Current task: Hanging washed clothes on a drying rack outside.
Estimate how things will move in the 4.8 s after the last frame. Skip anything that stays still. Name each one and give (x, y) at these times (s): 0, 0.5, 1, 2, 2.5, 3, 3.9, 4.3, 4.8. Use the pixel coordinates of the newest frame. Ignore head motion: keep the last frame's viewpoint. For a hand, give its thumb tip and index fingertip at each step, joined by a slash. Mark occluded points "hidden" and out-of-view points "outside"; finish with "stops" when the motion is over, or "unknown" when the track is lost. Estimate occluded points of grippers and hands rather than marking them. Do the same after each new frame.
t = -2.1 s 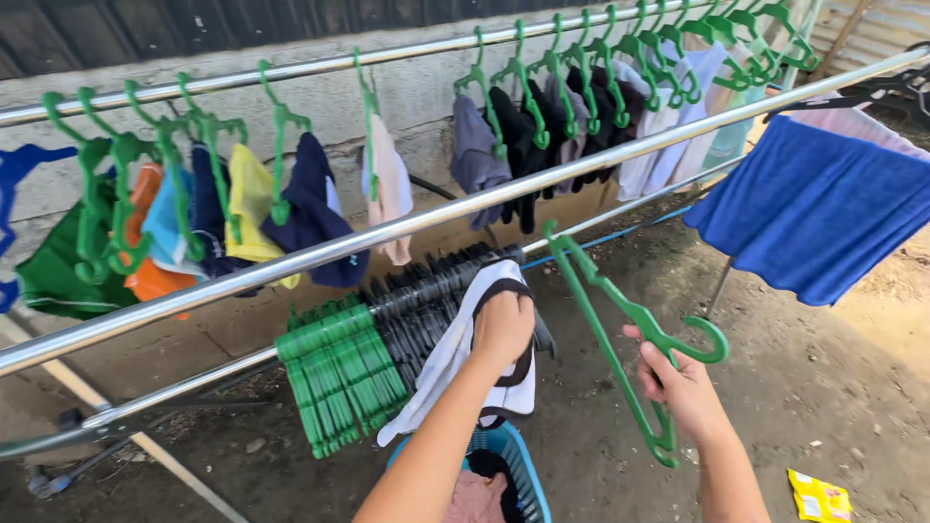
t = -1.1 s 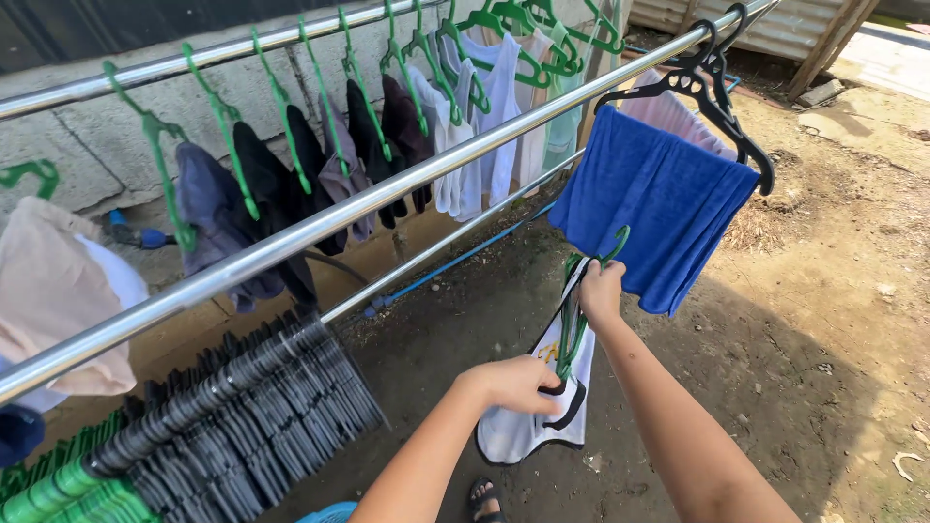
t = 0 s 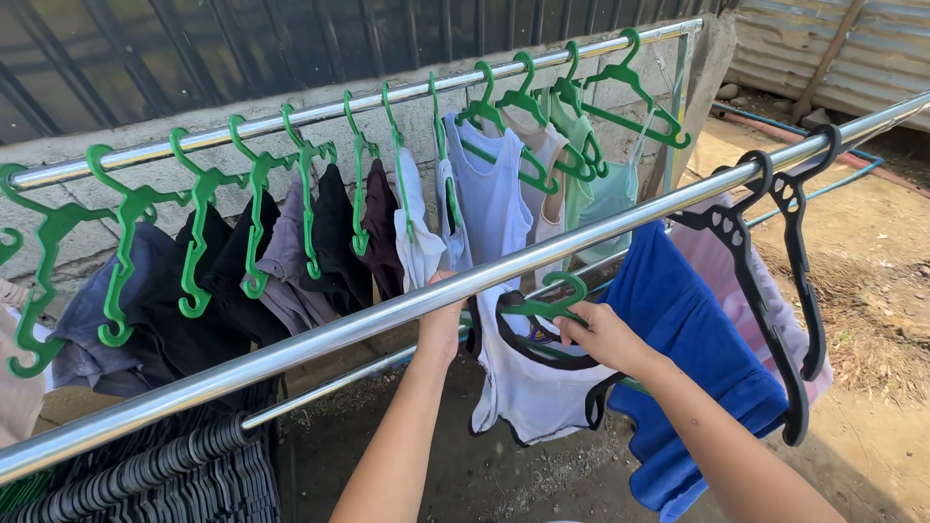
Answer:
white tank top with black trim: (535, 375) (579, 352) (588, 332) (580, 278) (631, 289) (609, 202) (616, 191) (617, 173) (600, 161)
green plastic hanger: (552, 323) (555, 284) (566, 274) (598, 197) (653, 179) (623, 100) (614, 84) stops
left hand: (469, 287)/(461, 285) (506, 290)/(512, 263) (519, 268)/(526, 252) (539, 171)/(540, 146) (630, 194)/(624, 169) (618, 156)/(615, 153) (613, 178)/(597, 170) (611, 227)/(608, 224) (579, 258)/(573, 259)
right hand: (556, 327)/(570, 344) (597, 324)/(591, 293) (636, 294)/(623, 287) (666, 263)/(663, 239) (682, 248)/(688, 227) (642, 158)/(650, 134) (589, 155)/(619, 130) (591, 244)/(607, 237) (567, 258)/(579, 254)

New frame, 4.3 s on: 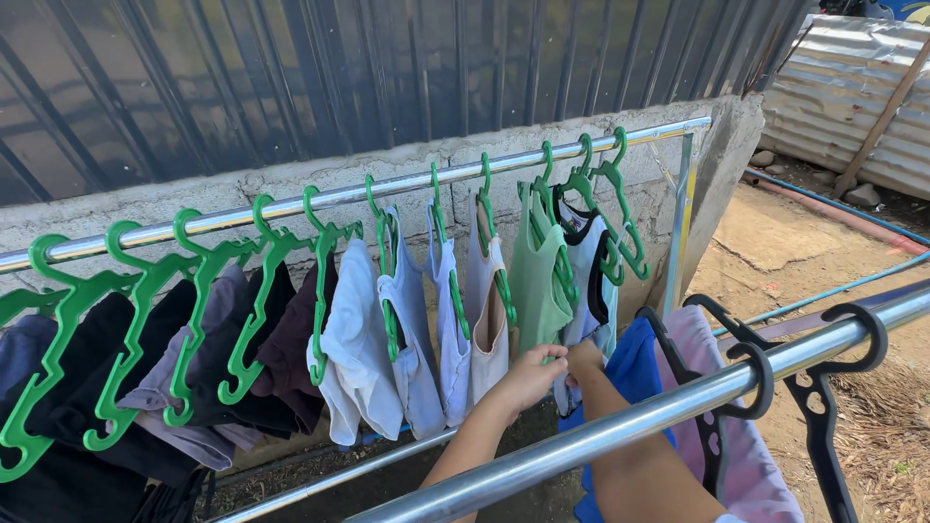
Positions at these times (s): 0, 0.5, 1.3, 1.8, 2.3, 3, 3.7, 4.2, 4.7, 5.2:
white tank top with black trim: (584, 291) (564, 276) hidden hidden hidden hidden hidden hidden hidden hidden
left hand: (565, 364)/(567, 353) (526, 394)/(525, 387) outside outside outside outside outside outside outside unknown
right hand: (570, 347)/(590, 339) (542, 358)/(557, 352) outside outside outside outside outside outside outside outside

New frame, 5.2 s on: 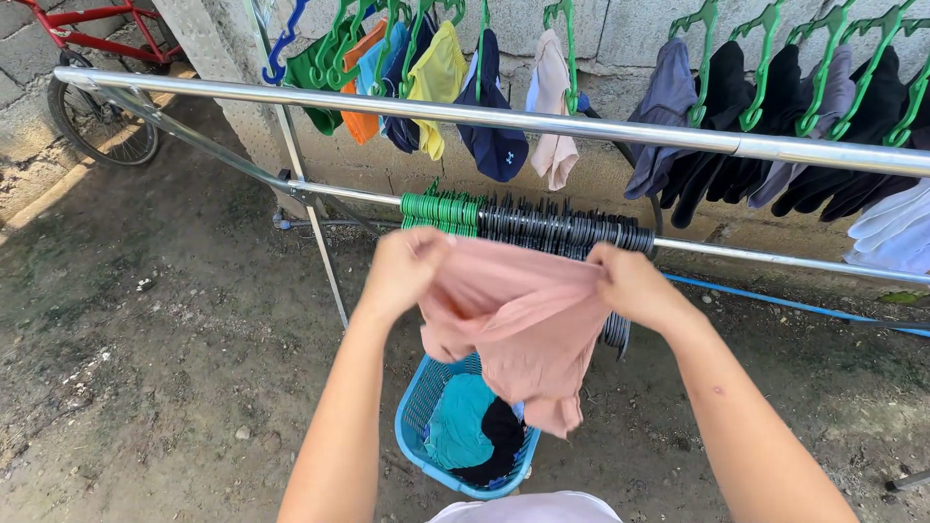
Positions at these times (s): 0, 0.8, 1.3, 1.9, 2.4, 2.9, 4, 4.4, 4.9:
pink T-shirt: (516, 323) (499, 433) (514, 358) (499, 396) (524, 355) (541, 378) (518, 361) (512, 392) (505, 381)
left hand: (449, 242)/(450, 244) (466, 354)/(464, 356) (453, 359)/(463, 348) (493, 392)/(493, 359) (468, 329)/(445, 311) (531, 354)/(527, 342) (383, 312)/(402, 306) (470, 357)/(496, 363) (463, 364)/(467, 347)
right hand: (602, 280)/(596, 267) (561, 370)/(553, 335) (529, 346)/(523, 320) (547, 344)/(528, 341) (579, 314)/(544, 308) (554, 340)/(534, 324) (629, 311)/(608, 307) (526, 327)/(504, 325) (537, 400)/(535, 391)

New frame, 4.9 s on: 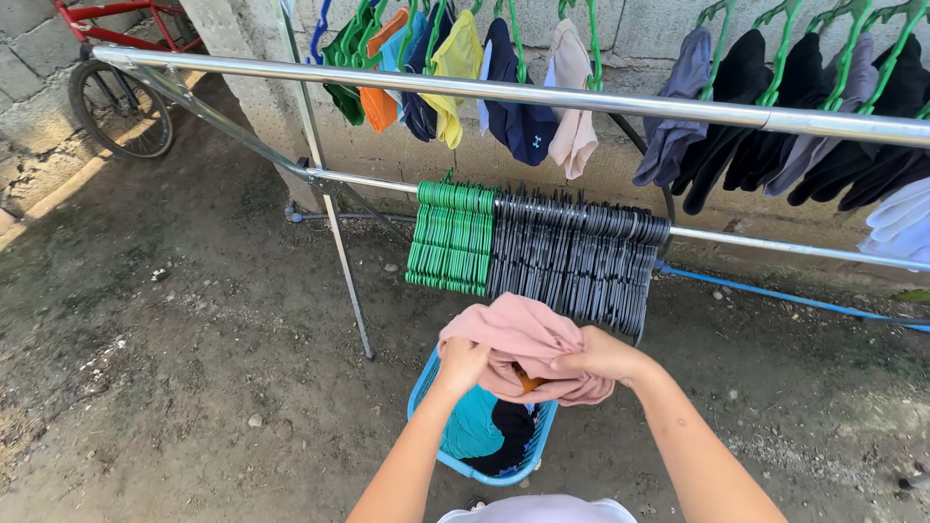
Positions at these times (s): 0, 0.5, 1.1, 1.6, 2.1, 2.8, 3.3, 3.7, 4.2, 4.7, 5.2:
pink T-shirt: (523, 349) (492, 340) (511, 345) (463, 337) (505, 307) (534, 347) (511, 335) (520, 351) (519, 336) (516, 352) (526, 334)
left hand: (484, 330)/(487, 315) (434, 282)/(456, 272) (442, 292)/(458, 281) (493, 312)/(484, 266) (401, 302)/(405, 260) (502, 322)/(497, 298) (512, 274)/(512, 279) (476, 268)/(484, 273) (486, 303)/(501, 297) (518, 340)/(520, 312) (485, 304)/(465, 279)
right hand: (556, 366)/(552, 359) (537, 341)/(520, 330) (574, 324)/(569, 315) (514, 301)/(521, 304) (610, 244)/(615, 256) (578, 266)/(524, 277) (522, 317)/(526, 297) (536, 320)/(537, 314) (548, 341)/(552, 335) (549, 322)/(540, 314) (575, 300)/(550, 287)

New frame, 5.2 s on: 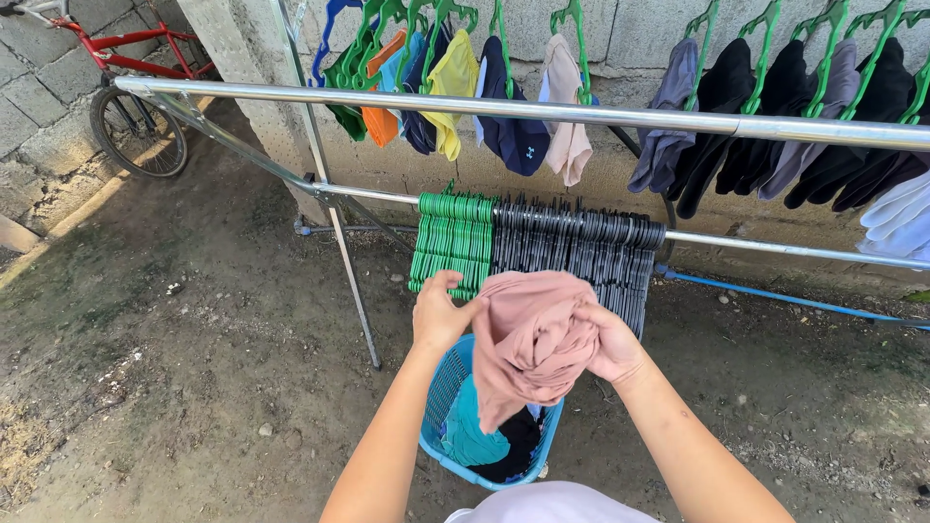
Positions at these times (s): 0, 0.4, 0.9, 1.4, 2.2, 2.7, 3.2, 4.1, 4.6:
pink T-shirt: (529, 341) (544, 343) (541, 293) (551, 301) (385, 298) (383, 304) (415, 297) (374, 261) (342, 250)
left hand: (488, 313)/(469, 289) (512, 308)/(532, 314) (400, 255)/(438, 249) (502, 307)/(511, 309) (291, 262)/(298, 254) (373, 262)/(394, 269) (400, 248)/(404, 258) (379, 229)/(385, 217) (324, 234)/(330, 242)
right hand: (575, 307)/(551, 295) (559, 299)/(529, 284) (682, 277)/(635, 266) (580, 282)/(562, 267) (446, 262)/(433, 259) (427, 275)/(416, 271) (435, 274)/(428, 260) (394, 241)/(380, 247) (345, 201)/(348, 199)

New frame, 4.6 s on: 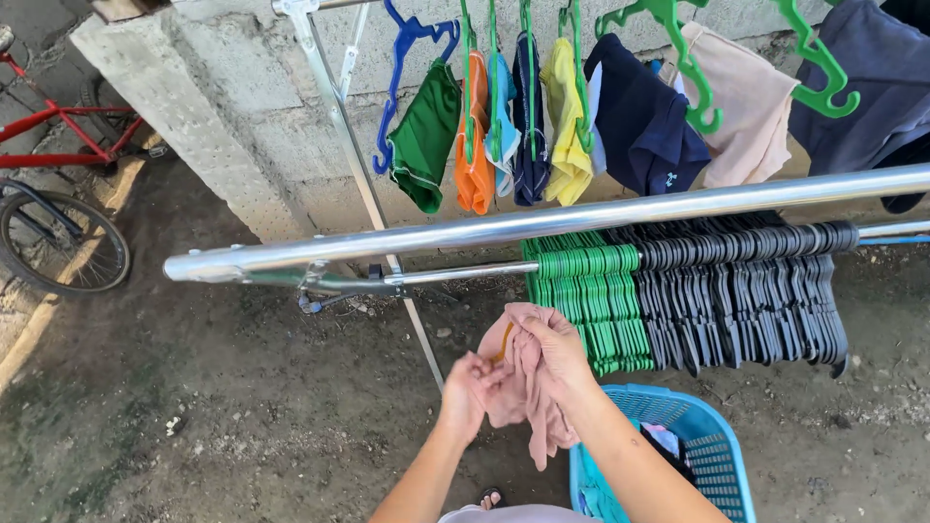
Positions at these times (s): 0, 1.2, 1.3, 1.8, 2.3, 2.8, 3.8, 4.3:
pink T-shirt: (526, 378) (501, 350) (496, 352) (450, 327) (459, 277) (461, 288) (831, 373) outside
left hand: (471, 354)/(482, 362) (501, 334)/(491, 324) (489, 347)/(475, 328) (463, 316)/(469, 321) (455, 262)/(489, 260) (458, 262)/(477, 249) outside outside
right hand: (526, 315)/(522, 309) (596, 398)/(600, 391) (581, 405)/(593, 399) (530, 316)/(554, 304) (538, 313)/(550, 307) (551, 303)/(560, 297) outside outside

